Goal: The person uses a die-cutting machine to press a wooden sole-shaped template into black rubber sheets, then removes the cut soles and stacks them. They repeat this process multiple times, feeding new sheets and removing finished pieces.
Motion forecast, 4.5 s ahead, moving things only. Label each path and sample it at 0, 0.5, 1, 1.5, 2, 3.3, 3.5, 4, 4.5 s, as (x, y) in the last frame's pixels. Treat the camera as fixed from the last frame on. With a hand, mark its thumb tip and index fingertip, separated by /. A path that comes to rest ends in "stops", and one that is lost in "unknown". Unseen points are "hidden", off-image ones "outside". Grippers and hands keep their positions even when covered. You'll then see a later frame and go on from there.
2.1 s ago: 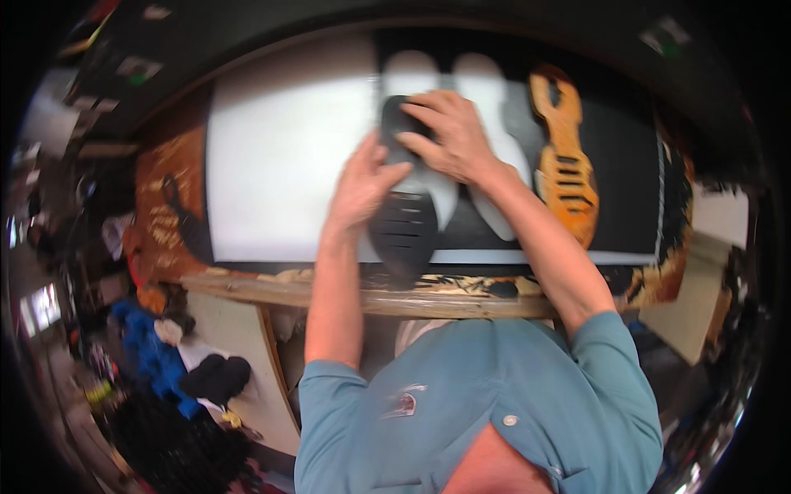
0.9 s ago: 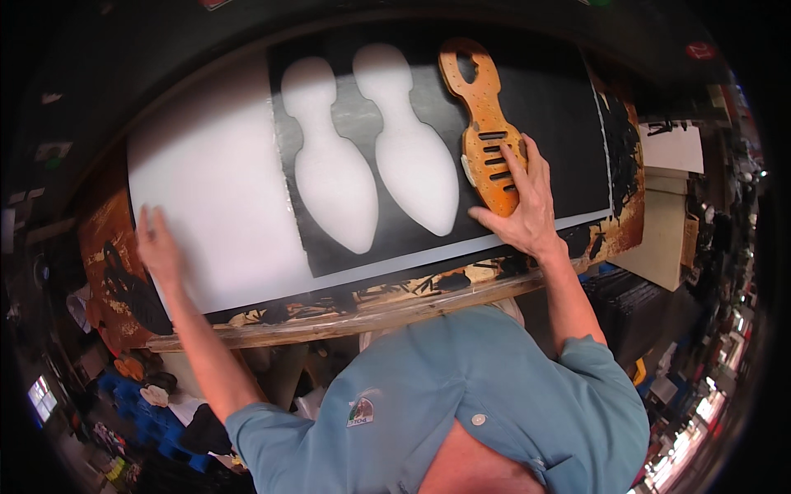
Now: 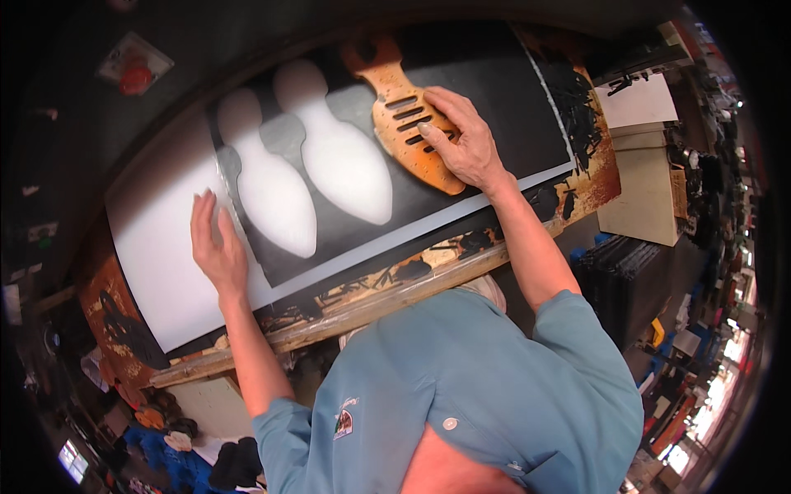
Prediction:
orange wooden sole-shaped die: (403, 114) (404, 114) (404, 114) (404, 114) (404, 114) (459, 107) (463, 109) (492, 101) (482, 83)
worn wooden sliding press table: (395, 274) (415, 254) (420, 238) (411, 228) (394, 220) (408, 275) stops
black slotted rubber sole: hidden hidden hidden hidden hidden (451, 116) (452, 116) (371, 137) (225, 170)
left hand: (225, 214)/(215, 196) (382, 273)/(379, 278) (369, 239)/(360, 258) (370, 228)/(356, 245) (362, 212)/(349, 221) (483, 178)/(436, 121) (494, 185)/(459, 133) (338, 198)/(337, 184) (213, 220)/(200, 212)
right hand: (423, 135)/(428, 99) (530, 95)/(530, 89) (523, 157)/(525, 161) (505, 161)/(507, 166) (493, 156)/(494, 156) (484, 148)/(460, 99) (486, 144)/(458, 100) (509, 147)/(495, 96) (488, 137)/(498, 92)

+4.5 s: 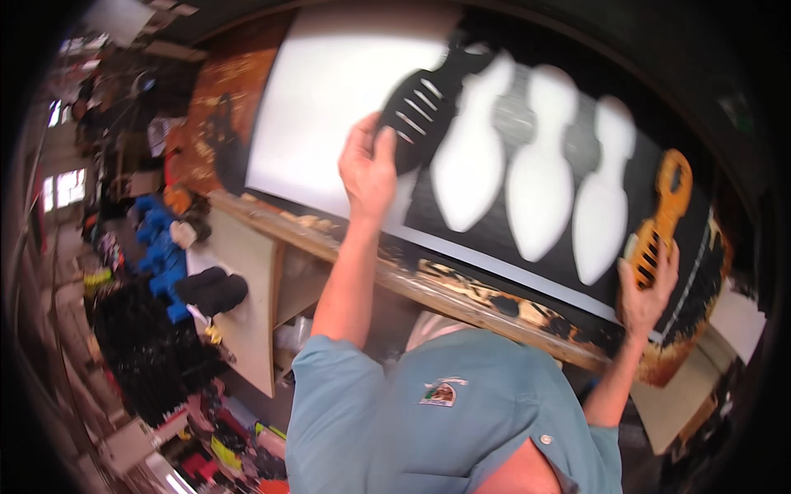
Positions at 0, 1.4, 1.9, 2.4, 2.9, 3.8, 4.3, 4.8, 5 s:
orange wooden sole-shaped die: (660, 225) (661, 229) (664, 203) (659, 194) (654, 205) hidden hidden (661, 211) (646, 185)
worn wooden sliding press table: (439, 278) (439, 278) (439, 278) (439, 278) (508, 258) (533, 210) (537, 198) (492, 231) (471, 244)
black slotted rubber sole: (426, 105) (257, 104) (245, 90) stops
left hand: (383, 133)/(375, 116) (247, 129)/(231, 125) (348, 87)/(343, 66) (462, 131)/(470, 113) (503, 269)/(509, 266) (529, 249)/(513, 248) (521, 239)/(505, 239) (496, 252)/(486, 259) (495, 263)/(487, 268)
right hand: (628, 263)/(662, 239) (633, 263)/(671, 239) (626, 245)/(664, 215) (650, 229)/(661, 211) (632, 289)/(636, 286) (630, 295)/(630, 293) (625, 299)/(624, 297) (643, 271)/(673, 249) (625, 222)/(671, 195)

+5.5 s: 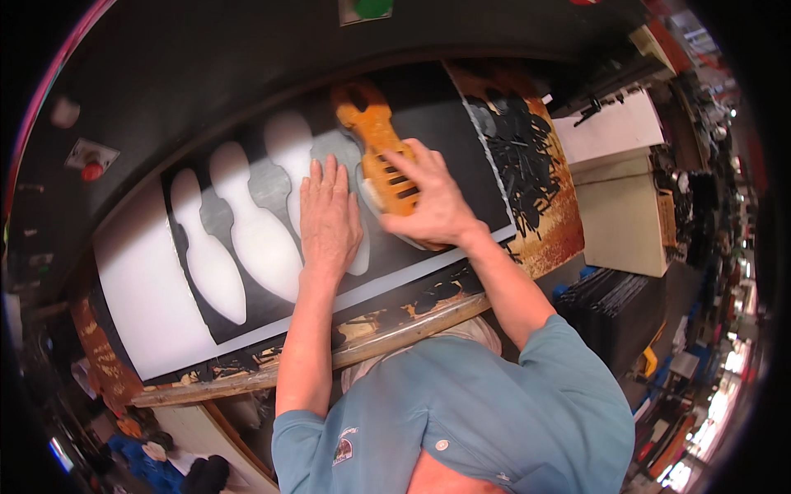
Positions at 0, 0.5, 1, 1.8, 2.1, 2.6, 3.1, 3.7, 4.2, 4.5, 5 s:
orange wooden sole-shaped die: (386, 161) (434, 162) (446, 171) (462, 149) (461, 154) (448, 144) (442, 141) (448, 159) hidden hidden hidden
worn wooden sliding press table: (371, 324) (371, 324) (371, 324) (371, 324) (371, 324) (371, 324) (371, 324) (388, 329) (405, 330) (416, 327) (409, 313)
black slotted rubber sole: hidden (420, 166) (344, 190) (126, 302) (103, 319) (109, 324) stops
left hand: (347, 195)/(340, 167) (459, 249)/(427, 189) (310, 241)/(313, 229) (131, 333)/(125, 334) (115, 344)/(112, 349) (179, 268)/(167, 255) (171, 268)/(161, 258) (361, 313)/(355, 319) (358, 301)/(350, 310) (361, 294)/(350, 302) (368, 293)/(352, 301)
right hand: (389, 218)/(388, 151) (453, 202)/(431, 154) (473, 198)/(440, 155) (461, 208)/(483, 155) (464, 221)/(474, 164) (450, 201)/(453, 149) (440, 190)/(443, 135) (441, 191)/(464, 155) (475, 238)/(480, 240) (467, 262)/(468, 265) (464, 256)/(465, 255)

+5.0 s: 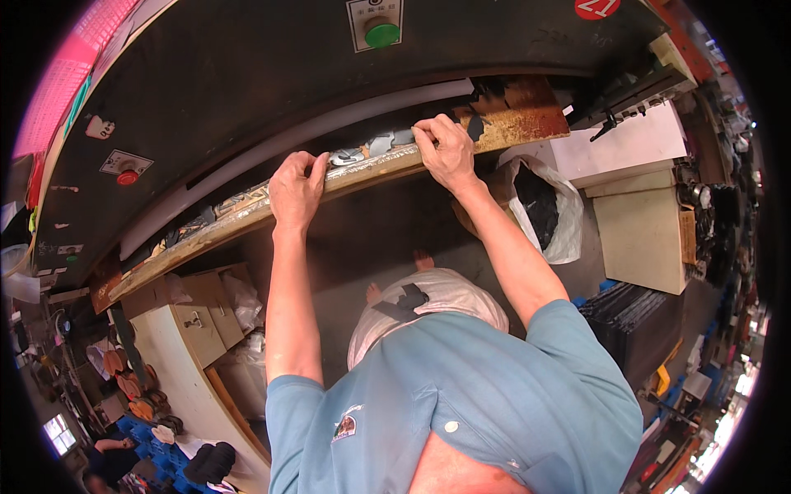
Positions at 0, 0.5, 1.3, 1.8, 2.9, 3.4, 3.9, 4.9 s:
orange wooden sole-shaped die: hidden (415, 51) (402, 45) (498, 1) (408, 61) (404, 55) (403, 52) (390, 62)
worn wooden sliding press table: (352, 163) (353, 201) (337, 233) stops
black slotted rubber sole: hidden hidden hidden (479, 6) hidden hidden (388, 42) (370, 51)
left hand: (324, 155)/(311, 167) (328, 171)/(314, 183) (381, 63)/(375, 47) (374, 71)/(367, 52) (352, 57)/(357, 50) (353, 59)/(357, 52) (415, 90)/(382, 59) (388, 86)/(381, 70)
right hand: (417, 131)/(419, 132) (426, 126)/(425, 127) (412, 93)/(421, 46) (531, 28)/(491, 18) (429, 67)/(430, 61) (391, 96)/(417, 55) (405, 62)/(412, 55) (393, 75)/(392, 63)

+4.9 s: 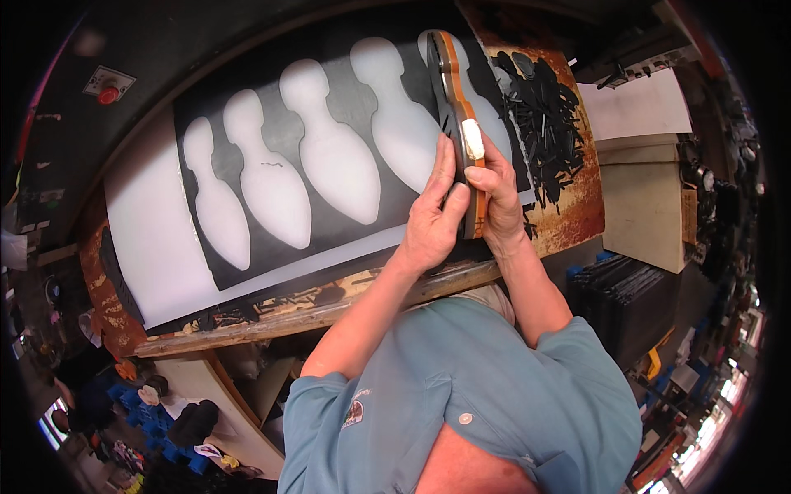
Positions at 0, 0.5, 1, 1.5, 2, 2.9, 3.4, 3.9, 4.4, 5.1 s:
orange wooden sole-shaped die: (463, 133) (508, 135) (472, 123) (476, 133) (476, 133) (472, 118) (475, 120) (490, 134) (538, 146) (429, 133)
black rubber sheet: (352, 142) (352, 142) (352, 142) (352, 142) (352, 142) (352, 142) (310, 146) (327, 140) (357, 147) (356, 153)
black slotted rubber sole: (449, 133) (335, 155) (346, 202) (360, 201) (308, 210) (116, 274) stops
left hand: (468, 188)/(449, 141) (310, 200)/(324, 181) (328, 215)/(338, 202) (337, 203)/(358, 172) (285, 200)/(301, 192) (190, 185)/(195, 169) (385, 220)/(373, 199) (393, 228)/(369, 221) (412, 315)/(391, 321) (401, 323)/(380, 331)
right hand: (475, 173)/(460, 125) (519, 164)/(500, 118) (442, 144)/(456, 108) (360, 146)/(360, 127) (514, 66)/(528, 56) (476, 178)/(497, 116) (472, 172)/(492, 115) (480, 161)/(494, 108) (533, 192)/(538, 125) (415, 195)/(418, 137)

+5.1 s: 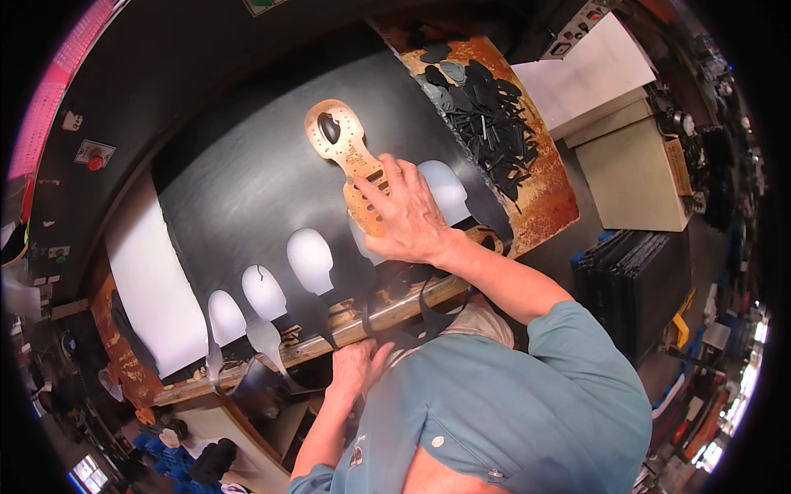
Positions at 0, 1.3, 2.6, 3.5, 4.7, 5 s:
orange wooden sole-shaped die: (358, 170) (363, 201) (363, 201) (365, 191) (242, 215) (242, 215)
black rubber sheet: (315, 198) (300, 198) (299, 202) (291, 231) (297, 207) (302, 205)
left hand: (389, 348)/(370, 358) (186, 286)/(187, 310) (175, 282)/(184, 302) (195, 283)/(185, 269) (194, 290)/(192, 286) (191, 291)/(188, 287)
right hand: (368, 228)/(358, 174) (462, 188)/(473, 196) (441, 168)/(460, 179) (401, 252)/(396, 192) (403, 234)/(432, 215) (398, 230)/(431, 229)

